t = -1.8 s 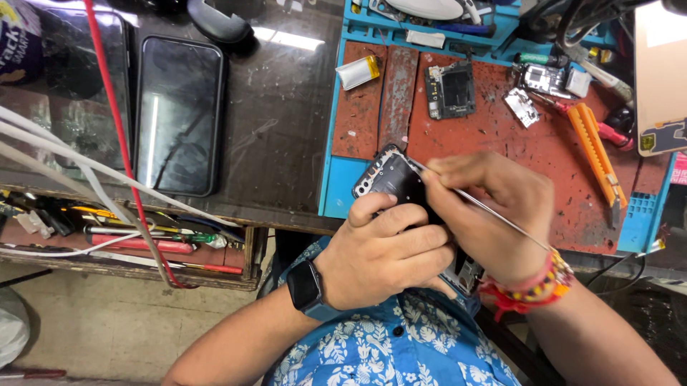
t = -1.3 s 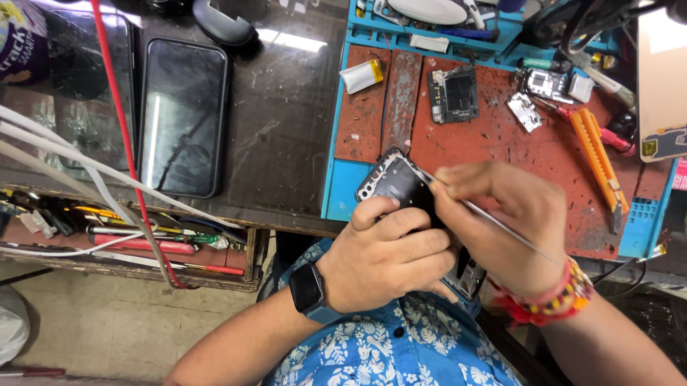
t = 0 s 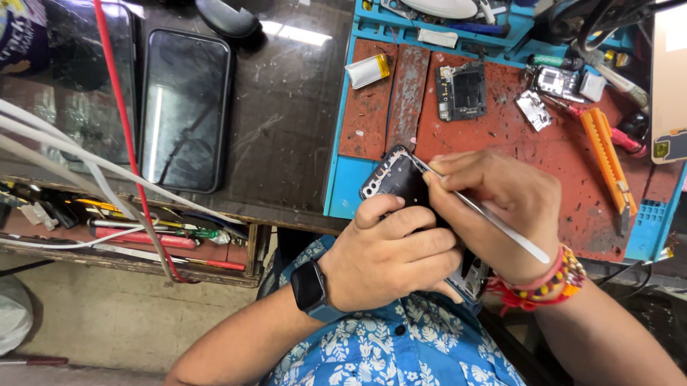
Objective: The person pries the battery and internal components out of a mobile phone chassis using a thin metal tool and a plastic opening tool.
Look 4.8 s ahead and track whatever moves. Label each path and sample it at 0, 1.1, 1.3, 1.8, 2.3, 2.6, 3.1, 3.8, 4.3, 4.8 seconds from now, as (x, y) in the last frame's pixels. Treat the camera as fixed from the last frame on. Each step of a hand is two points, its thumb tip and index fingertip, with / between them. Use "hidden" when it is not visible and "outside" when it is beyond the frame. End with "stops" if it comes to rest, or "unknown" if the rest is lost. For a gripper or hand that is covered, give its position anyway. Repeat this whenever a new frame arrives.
black phone chassis: (427, 222) (426, 223) (427, 223) (429, 225) (430, 227) (431, 227) (451, 257) (465, 272) (462, 271) (459, 268)
thin metal pry tool: (482, 211) (481, 196) (518, 197) (421, 138) (409, 143) (459, 115) (619, 221) (525, 250) (515, 241) (517, 231)
left hand: (447, 287)/(453, 258) (450, 291)/(449, 259) (450, 290)/(449, 260) (452, 292)/(450, 260) (455, 292)/(451, 261) (455, 296)/(451, 261) (479, 326)/(476, 291) (483, 333)/(483, 311) (481, 331)/(483, 307) (471, 327)/(472, 303)
right hand: (435, 183)/(448, 185) (428, 169)/(446, 171) (463, 166)/(473, 168) (409, 158)/(411, 136) (411, 156)/(424, 146) (453, 129)/(462, 132) (624, 186)/(593, 206) (479, 220)/(506, 234) (470, 221)/(499, 232) (468, 220)/(497, 226)

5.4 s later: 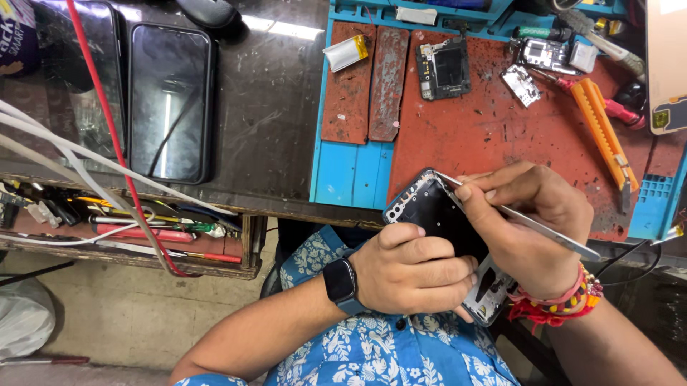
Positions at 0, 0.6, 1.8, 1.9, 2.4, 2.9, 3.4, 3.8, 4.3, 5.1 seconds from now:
thin metal pry tool: (517, 217) (516, 215) (514, 215) (512, 214) (528, 208) (518, 207) (520, 204) (513, 208) (510, 211) (522, 207)
left hand: (466, 304)/(468, 280) (465, 302)/(468, 279) (466, 301)/(468, 282) (468, 301)/(467, 282) (465, 298)/(468, 279) (467, 298)/(469, 279) (466, 298)/(467, 279) (463, 294)/(468, 280) (457, 283)/(465, 281) (456, 276)/(462, 282)
right hand: (468, 191)/(495, 203) (467, 193)/(497, 203) (462, 192)/(489, 200) (460, 193)/(487, 199) (470, 189)/(496, 195) (461, 190)/(485, 193) (463, 189)/(489, 192) (454, 195)/(477, 197) (451, 196)/(477, 200) (463, 187)/(490, 193)

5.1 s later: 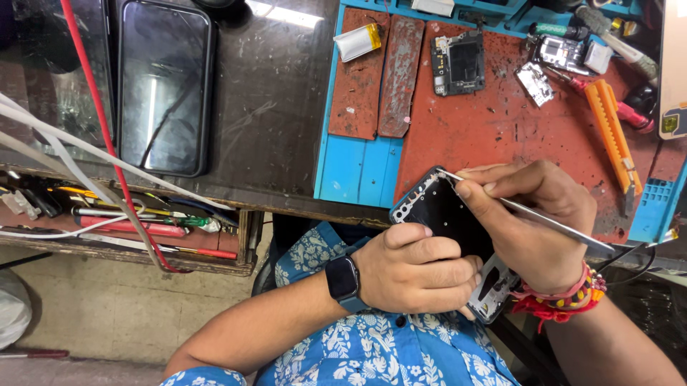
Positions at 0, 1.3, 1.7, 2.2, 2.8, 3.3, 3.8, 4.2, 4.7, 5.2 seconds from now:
thin metal pry tool: (527, 211) (518, 216) (522, 214) (526, 215) (515, 218) (521, 220) (558, 208) (479, 170) (461, 167) (520, 177)
left hand: (457, 279)/(464, 285) (458, 281)/(464, 285) (458, 280)/(462, 286) (456, 282)/(461, 287) (456, 278)/(463, 283) (455, 284)/(460, 287) (460, 307)/(464, 285) (460, 318)/(464, 281) stops
right hand: (467, 189)/(495, 196) (457, 198)/(488, 203) (461, 196)/(491, 201) (469, 189)/(496, 203) (455, 199)/(483, 203) (460, 198)/(492, 204) (515, 181)/(521, 169) (472, 192)/(432, 164) (459, 190)/(432, 163) (478, 162)/(488, 150)

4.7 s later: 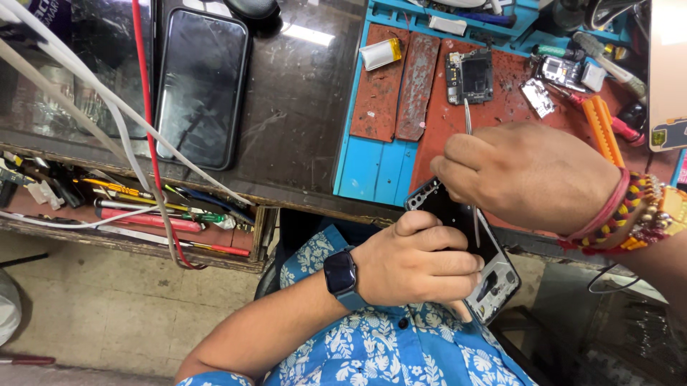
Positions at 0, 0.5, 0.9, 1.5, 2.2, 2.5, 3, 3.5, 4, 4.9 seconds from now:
thin metal pry tool: (471, 172) (525, 181) (490, 166) (493, 167) (581, 193) (567, 219) (540, 257) (553, 263) (534, 257) (538, 265)
left hand: (467, 316)/(472, 277) (468, 317)/(467, 280) (469, 315)/(470, 279) (468, 312)/(465, 282) (466, 312)/(469, 280) (462, 278)/(470, 281) (477, 292)/(471, 286) (473, 282)/(476, 283) stops
right hand: (469, 192)/(445, 167) (486, 167)/(495, 157) (472, 192)/(449, 166) (464, 183)/(463, 165) (606, 156)/(567, 197) (528, 215)/(562, 214) (499, 228)/(526, 243) (506, 233)/(527, 244) (496, 233)/(519, 244) (491, 234)/(520, 244)

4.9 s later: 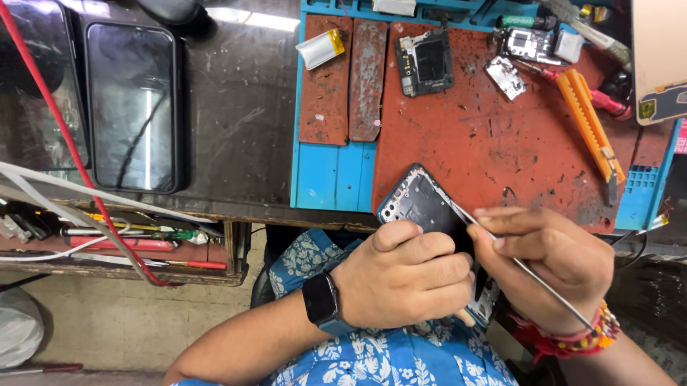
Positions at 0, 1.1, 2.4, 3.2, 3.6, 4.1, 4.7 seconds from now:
thin metal pry tool: (521, 264) (551, 284) (555, 295) (548, 293) (536, 277) (545, 284) (514, 254)
left hand: (453, 288)/(458, 287) (455, 301)/(465, 287) (465, 301)/(463, 284) (466, 300)/(466, 282) (467, 305)/(468, 280) (473, 314)/(467, 282) (476, 314)/(467, 282)
right hand: (469, 231)/(500, 243) (498, 255)/(522, 265) (500, 264)/(525, 275) (492, 254)/(520, 262) (485, 245)/(514, 254) (486, 246)/(514, 255) (468, 228)/(492, 234)

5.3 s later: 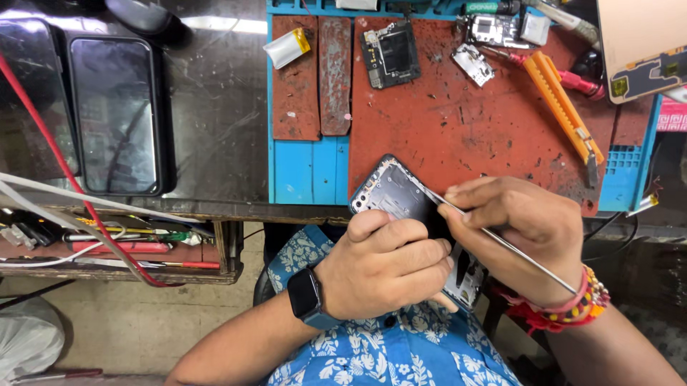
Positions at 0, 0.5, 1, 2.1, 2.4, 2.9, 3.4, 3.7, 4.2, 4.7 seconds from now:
black phone chassis: (421, 232) (421, 234) (418, 230) (417, 221) (416, 218) stops
thin metal pry tool: (500, 240) (508, 245) (627, 256) (617, 252) (572, 254) (570, 251) (568, 248) (579, 239) (597, 256) (598, 251)
left hand: (442, 286)/(442, 266) (433, 280)/(443, 267) (440, 291)/(439, 265) (456, 277)/(453, 248) (457, 275)/(451, 246) (455, 273)/(445, 248) (449, 273)/(441, 251) (450, 276)/(444, 248) (456, 270)/(451, 242) (456, 272)/(452, 244)
right hand: (450, 218)/(475, 225) (452, 220)/(474, 225) (562, 199)/(570, 190) (567, 231)/(586, 238) (513, 234)/(536, 239) (511, 232)/(534, 236) (503, 235)/(515, 223) (522, 225)/(523, 211) (543, 237)/(551, 231) (534, 234)/(555, 225)

